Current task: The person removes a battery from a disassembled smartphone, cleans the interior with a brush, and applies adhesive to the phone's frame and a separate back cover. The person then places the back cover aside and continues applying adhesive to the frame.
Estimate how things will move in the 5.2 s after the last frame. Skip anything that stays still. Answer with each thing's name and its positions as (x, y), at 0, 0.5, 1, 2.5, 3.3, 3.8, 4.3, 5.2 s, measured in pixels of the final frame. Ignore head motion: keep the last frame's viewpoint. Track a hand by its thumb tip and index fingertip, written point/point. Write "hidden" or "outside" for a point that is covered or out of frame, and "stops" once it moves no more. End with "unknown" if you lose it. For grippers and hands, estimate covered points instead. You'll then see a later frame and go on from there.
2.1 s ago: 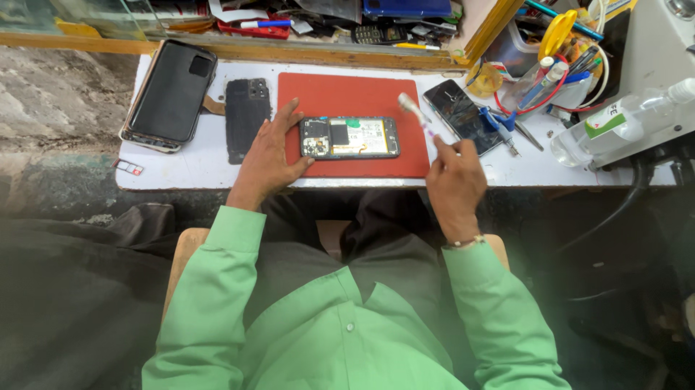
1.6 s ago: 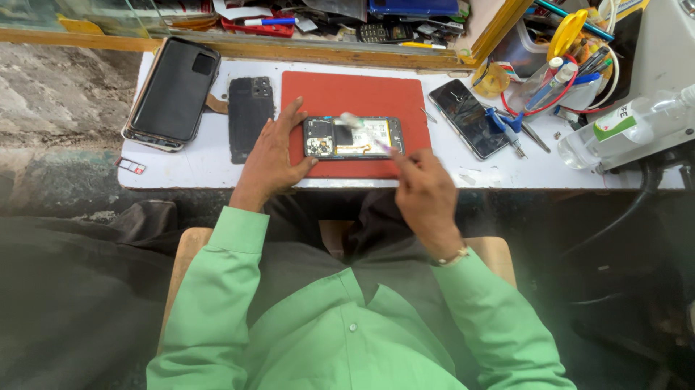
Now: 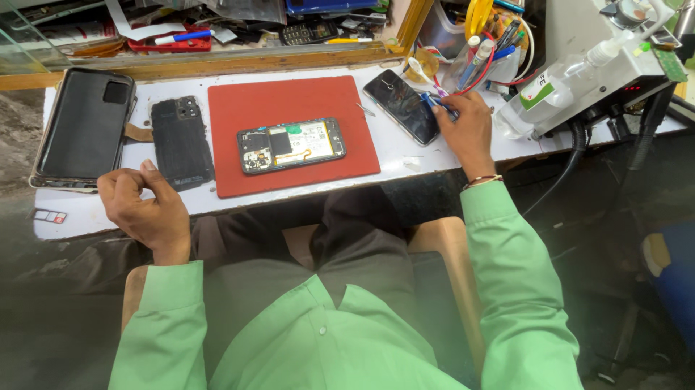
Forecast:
small blue cloth: (440, 104) (454, 72) (333, 165) (191, 197) (246, 167) (248, 168) (248, 168) (187, 117)
gray precision screwdriver: (440, 108) (440, 108) (440, 108) (441, 108) (387, 156) (295, 168) (295, 168) (292, 115)
left hand: (147, 165)/(152, 193) (147, 159)/(153, 188) (313, 169)/(311, 157) (199, 188)/(195, 182) (253, 158)/(251, 157) (256, 158)/(253, 157) (257, 158)/(252, 156) (194, 108)/(188, 106)
right hand: (435, 108)/(442, 100) (472, 65)/(467, 68) (368, 154)/(356, 149) (450, 120)/(448, 109) (372, 161)/(387, 144) (285, 171)/(286, 158) (285, 171)/(285, 159) (283, 125)/(282, 111)

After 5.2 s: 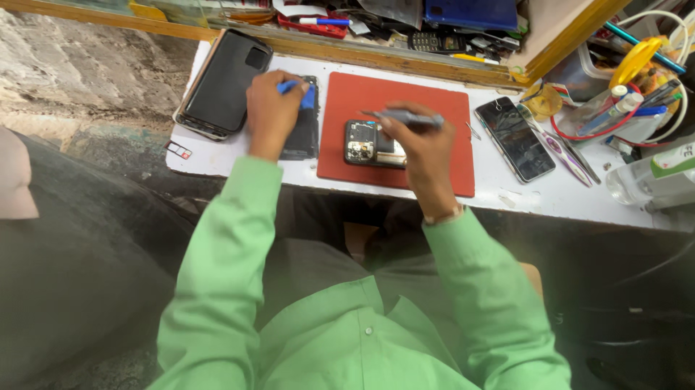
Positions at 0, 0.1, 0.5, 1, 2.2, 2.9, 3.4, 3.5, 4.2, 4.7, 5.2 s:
small blue cloth: (299, 93) (301, 86) (306, 88) (307, 91) (551, 158) (570, 158) (576, 157) stops
gray precision screwdriver: (406, 117) (374, 91) (341, 74) (341, 76) (574, 149) (555, 149) stops
left hand: (307, 86)/(302, 84) (306, 77)/(300, 74) (311, 83)/(305, 81) (311, 88)/(306, 84) (348, 183)/(344, 113) (343, 170)/(336, 110) (343, 171)/(336, 115) (343, 173)/(336, 117) (333, 168)/(325, 126) (332, 164)/(324, 125) (328, 155)/(322, 122)
right hand: (387, 124)/(389, 110) (358, 97)/(359, 87) (328, 86)/(329, 75) (329, 91)/(329, 81) (561, 155)/(577, 144) (557, 149)/(566, 145) (662, 149)/(672, 140) (677, 131)/(686, 123) (659, 92)/(670, 81) (544, 103)/(543, 100) (676, 62)/(679, 51)

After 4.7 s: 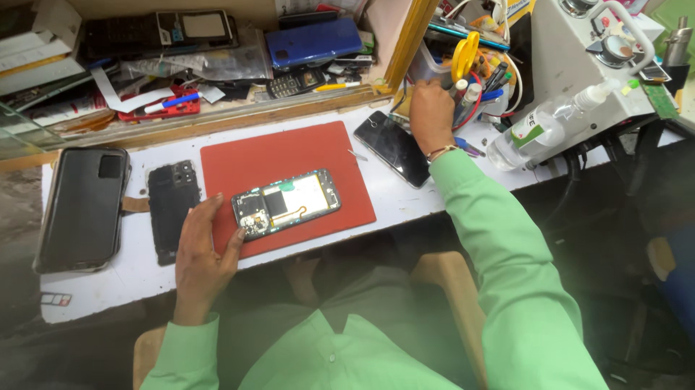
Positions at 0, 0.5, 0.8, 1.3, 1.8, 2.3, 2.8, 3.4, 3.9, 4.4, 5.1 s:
white adhesive tube: hidden (469, 59) (371, 280) (340, 304) (333, 272) (356, 241) (390, 241) (377, 224) (313, 201) (289, 200) (291, 195)
small white tube cap: hidden hidden (298, 275) (300, 317) (267, 259) (237, 206) (209, 175) (180, 142) stops
left hand: (243, 230)/(218, 198) (235, 224)/(213, 198) (282, 277)/(269, 241) (318, 322)/(317, 293) (297, 273)/(289, 274) (239, 192)/(241, 210) (214, 137)/(191, 124) (274, 226)/(238, 176) (288, 230)/(245, 172) stops
right hand: (424, 93)/(423, 90) (491, 55)/(489, 47) (441, 308)/(429, 269) (340, 312)/(328, 280) (349, 276)/(331, 257) (364, 250)/(359, 230) (399, 249)/(396, 232) (384, 235)/(389, 217) (324, 211)/(330, 194) (299, 210)/(304, 195) (299, 204)/(304, 191)

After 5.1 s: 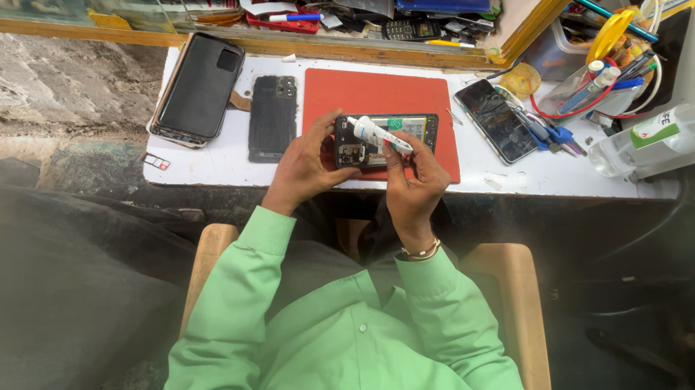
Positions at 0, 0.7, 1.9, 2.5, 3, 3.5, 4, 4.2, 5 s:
white adhesive tube: (380, 134) (385, 135) (408, 134) (417, 132) (424, 133) (433, 134) (439, 135) (443, 134) (456, 136)
right hand: (385, 146)/(394, 133) (392, 146)/(403, 133) (413, 145)/(423, 134) (422, 143)/(434, 134) (428, 143)/(441, 133) (436, 142)/(449, 132) (444, 142)/(455, 133) (447, 141)/(458, 133) (459, 144)/(473, 134)

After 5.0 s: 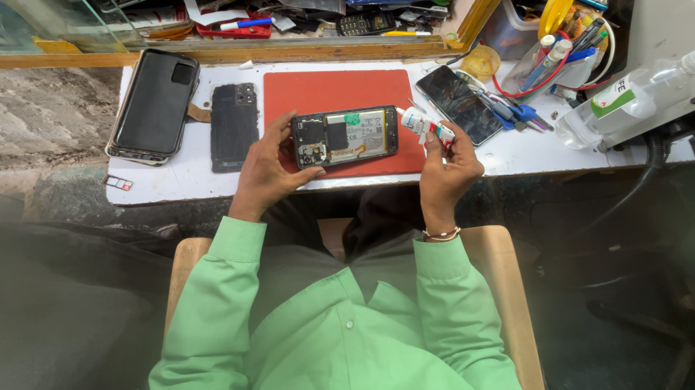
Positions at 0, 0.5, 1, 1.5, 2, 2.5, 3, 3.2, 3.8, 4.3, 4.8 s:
white adhesive tube: (426, 126) (426, 133) (426, 125) (425, 138) (426, 147) (425, 152) (427, 160) (427, 163) (423, 167) (384, 142) (340, 132)
right hand: (430, 133)/(442, 122) (431, 140)/(441, 131) (430, 134)/(443, 124) (430, 144)/(441, 135) (431, 151)/(442, 142) (430, 158)/(441, 149) (432, 165)/(443, 157) (432, 168)/(443, 159) (429, 173)/(441, 163) (392, 154)/(402, 137) (347, 144)/(353, 127)

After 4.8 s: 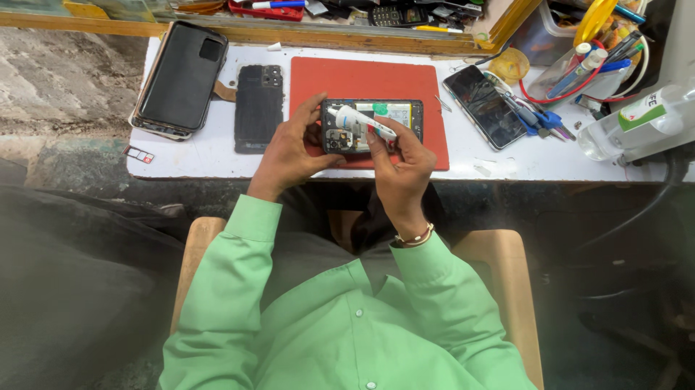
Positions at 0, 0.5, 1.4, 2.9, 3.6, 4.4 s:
opened smartphone with exposed battery: (372, 127) (374, 127) (373, 127) (405, 80) stops
white adhesive tube: (363, 122) (359, 120) (360, 137) hidden hidden hidden
left hand: (343, 164)/(321, 91) (344, 164)/(324, 93) (345, 163)/(325, 94) (420, 45)/(370, 36) (418, 38)/(366, 31) (431, 31)/(398, 10)
right hand: (368, 136)/(376, 119) (365, 132)/(372, 116) (365, 146)/(374, 131) (428, 77)/(404, 48) (426, 74)/(408, 52) (433, 47)/(401, 39)

